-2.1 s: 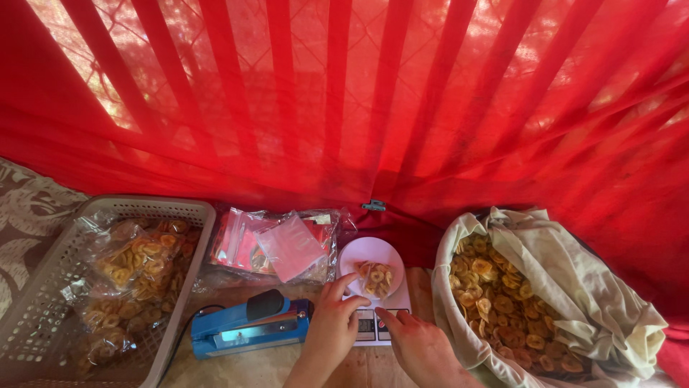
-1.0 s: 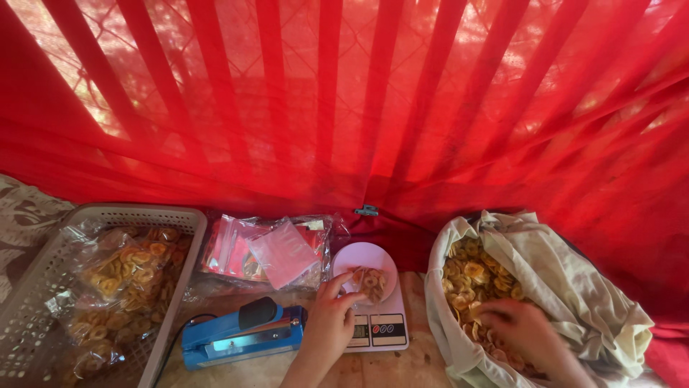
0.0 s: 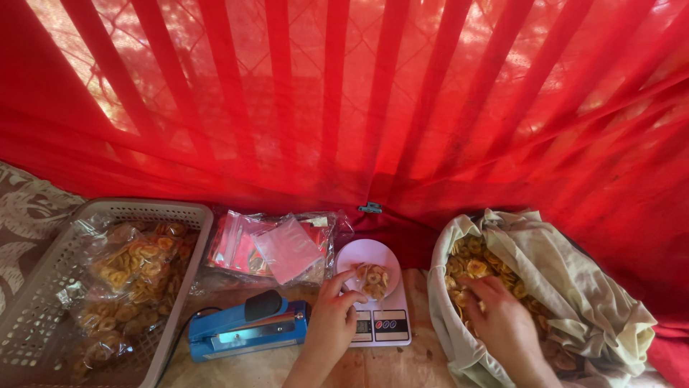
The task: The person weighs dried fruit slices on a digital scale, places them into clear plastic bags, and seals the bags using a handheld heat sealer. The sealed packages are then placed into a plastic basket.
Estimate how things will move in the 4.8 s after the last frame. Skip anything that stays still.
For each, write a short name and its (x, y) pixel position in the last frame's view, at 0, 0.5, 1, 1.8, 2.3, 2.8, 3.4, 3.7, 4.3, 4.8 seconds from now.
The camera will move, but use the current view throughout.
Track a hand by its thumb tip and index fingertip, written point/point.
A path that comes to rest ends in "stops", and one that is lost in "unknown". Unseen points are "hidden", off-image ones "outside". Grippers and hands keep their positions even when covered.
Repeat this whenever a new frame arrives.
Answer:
clear plastic bag of dried fruit slices: (372, 279) (372, 280) (390, 269) (404, 276) (399, 281) (377, 262) (376, 263) (375, 264) (375, 268) (400, 289)
left hand: (352, 311)/(362, 301) (349, 318)/(366, 302) (384, 272)/(386, 271) (394, 276)/(389, 270) (373, 274)/(367, 271) (363, 271)/(379, 260) (364, 284)/(375, 276) (363, 287)/(374, 282) (357, 278)/(358, 267) (384, 296)/(377, 288)
right hand: (465, 295)/(461, 282) (409, 336)/(397, 314) (443, 306)/(424, 280) (422, 291)/(408, 270) (423, 276)/(412, 270) (404, 281)/(387, 263) (533, 294)/(522, 281) (528, 326)/(519, 309) (399, 281)/(396, 267) (417, 294)/(403, 281)

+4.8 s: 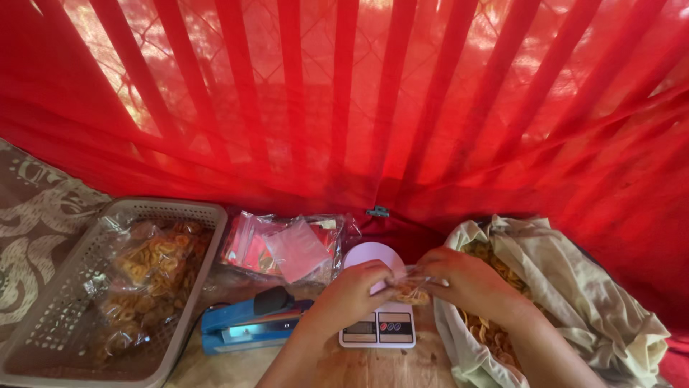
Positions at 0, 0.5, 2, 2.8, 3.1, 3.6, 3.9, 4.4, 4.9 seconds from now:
clear plastic bag of dried fruit slices: (410, 289) (394, 259) (381, 278) (364, 295) (347, 297) (255, 343) (255, 347) (250, 346) (236, 351)
left hand: (395, 295)/(388, 288) (390, 250)/(380, 223) (359, 270)/(364, 264) (335, 282)/(340, 280) (309, 306)/(313, 299) (241, 361)/(237, 346) (251, 358)/(245, 341) (252, 352)/(238, 342) (248, 348)/(230, 337)
right hand: (427, 294)/(414, 281) (420, 253)/(412, 250) (411, 266)/(398, 264) (378, 270)/(365, 274) (351, 273)/(341, 279) (246, 332)/(235, 319) (272, 346)/(246, 344) (272, 344)/(246, 323) (247, 343)/(220, 331)

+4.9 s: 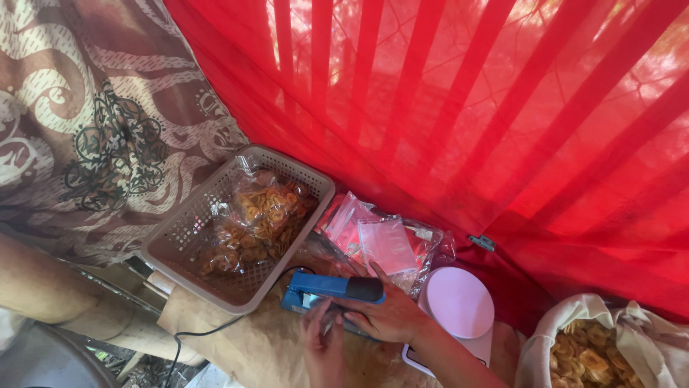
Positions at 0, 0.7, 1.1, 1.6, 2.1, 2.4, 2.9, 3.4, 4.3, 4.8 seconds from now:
left hand: (339, 320)/(328, 302) (346, 324)/(316, 301) (348, 328)/(315, 302) (346, 328)/(314, 302) (348, 330)/(312, 300) (350, 329)/(312, 301) (353, 330)/(315, 302) (350, 330)/(313, 303) (344, 328)/(324, 309) (344, 325)/(320, 306)
right hand: (347, 316)/(330, 295) (347, 317)/(329, 295) (353, 321)/(331, 294) (341, 318)/(319, 290) (366, 318)/(348, 294) (365, 330)/(345, 303) (383, 320)/(375, 285) (377, 321)/(369, 299) stops

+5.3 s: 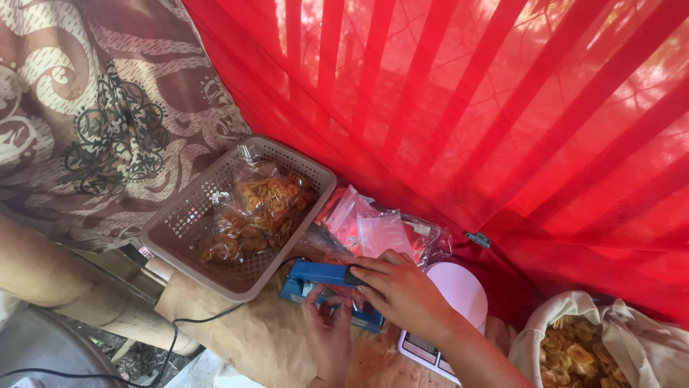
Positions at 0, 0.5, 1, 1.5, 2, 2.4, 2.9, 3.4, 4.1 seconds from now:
clear plastic bag of dried fruit slices: (333, 304) (336, 307) (334, 308) (333, 310) (344, 319) (344, 313) (348, 314) (359, 305) (490, 315)
blue heat sealer: (328, 287) (330, 287) (330, 288) (330, 289) (333, 292) (334, 291) (336, 291) (341, 286) (359, 289)
left hand: (348, 305)/(324, 286) (351, 299)/(326, 284) (348, 303)/(323, 288) (349, 307)/(322, 289) (336, 308)/(343, 311) (340, 305)/(347, 310) (346, 306)/(354, 311) (352, 290)/(362, 296) (457, 298)/(440, 268)
right hand: (365, 293)/(353, 269) (370, 297)/(358, 274) (373, 305)/(367, 282) (375, 309)/(370, 288) (377, 311)/(374, 293) (379, 310)/(375, 293) (379, 312)/(377, 294) (378, 293)/(377, 260) (466, 323)/(459, 308)

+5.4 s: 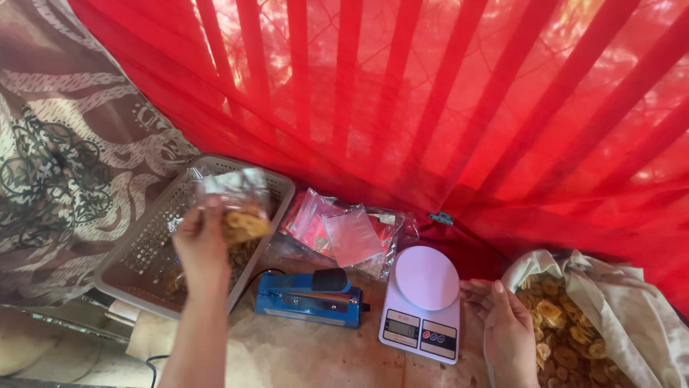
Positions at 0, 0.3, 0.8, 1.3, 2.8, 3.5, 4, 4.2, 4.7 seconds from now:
clear plastic bag of dried fruit slices: (237, 207) (240, 246) stops
small clear plastic bag: hidden (352, 237) (356, 232) (447, 278) (504, 299) (524, 318) (521, 319) (523, 312) (530, 320)
left hand: (211, 205)/(222, 205) (197, 202)/(162, 198) (364, 273)/(361, 250) (419, 302)/(397, 265) (481, 317)/(494, 306) (498, 321)/(512, 305) (506, 321)/(519, 304) (502, 314)/(509, 295) (505, 320)/(512, 303)
right hand: (499, 284)/(474, 283) (438, 292)/(433, 280) (371, 269)/(366, 248) (477, 273)/(468, 268) (516, 317)/(508, 295) outside (523, 319)/(520, 305) (593, 333)/(594, 318) outside/(603, 387)

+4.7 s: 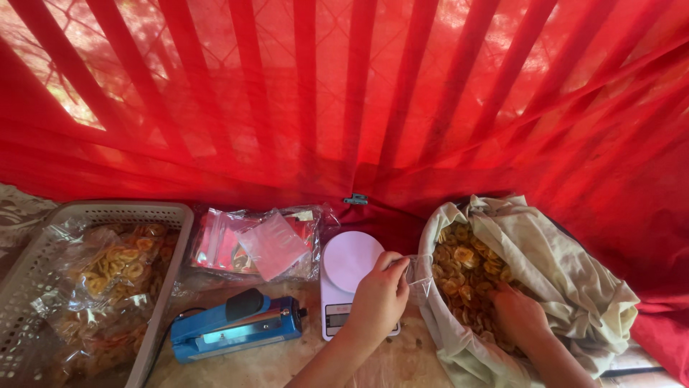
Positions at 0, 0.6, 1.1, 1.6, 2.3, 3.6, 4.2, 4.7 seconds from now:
left hand: (405, 281)/(407, 263) (405, 290)/(408, 271) (413, 293)/(416, 270) (408, 285)/(409, 267) (408, 289)/(409, 269) (398, 282)/(399, 262) (406, 293)/(408, 273) (402, 294)/(403, 274)
right hand: (501, 311)/(492, 301) (496, 305)/(493, 296) (443, 279)/(444, 271) (486, 321)/(486, 314) (481, 283)/(485, 278) (489, 327)/(489, 316) (486, 295)/(479, 287) (493, 289)/(477, 282)

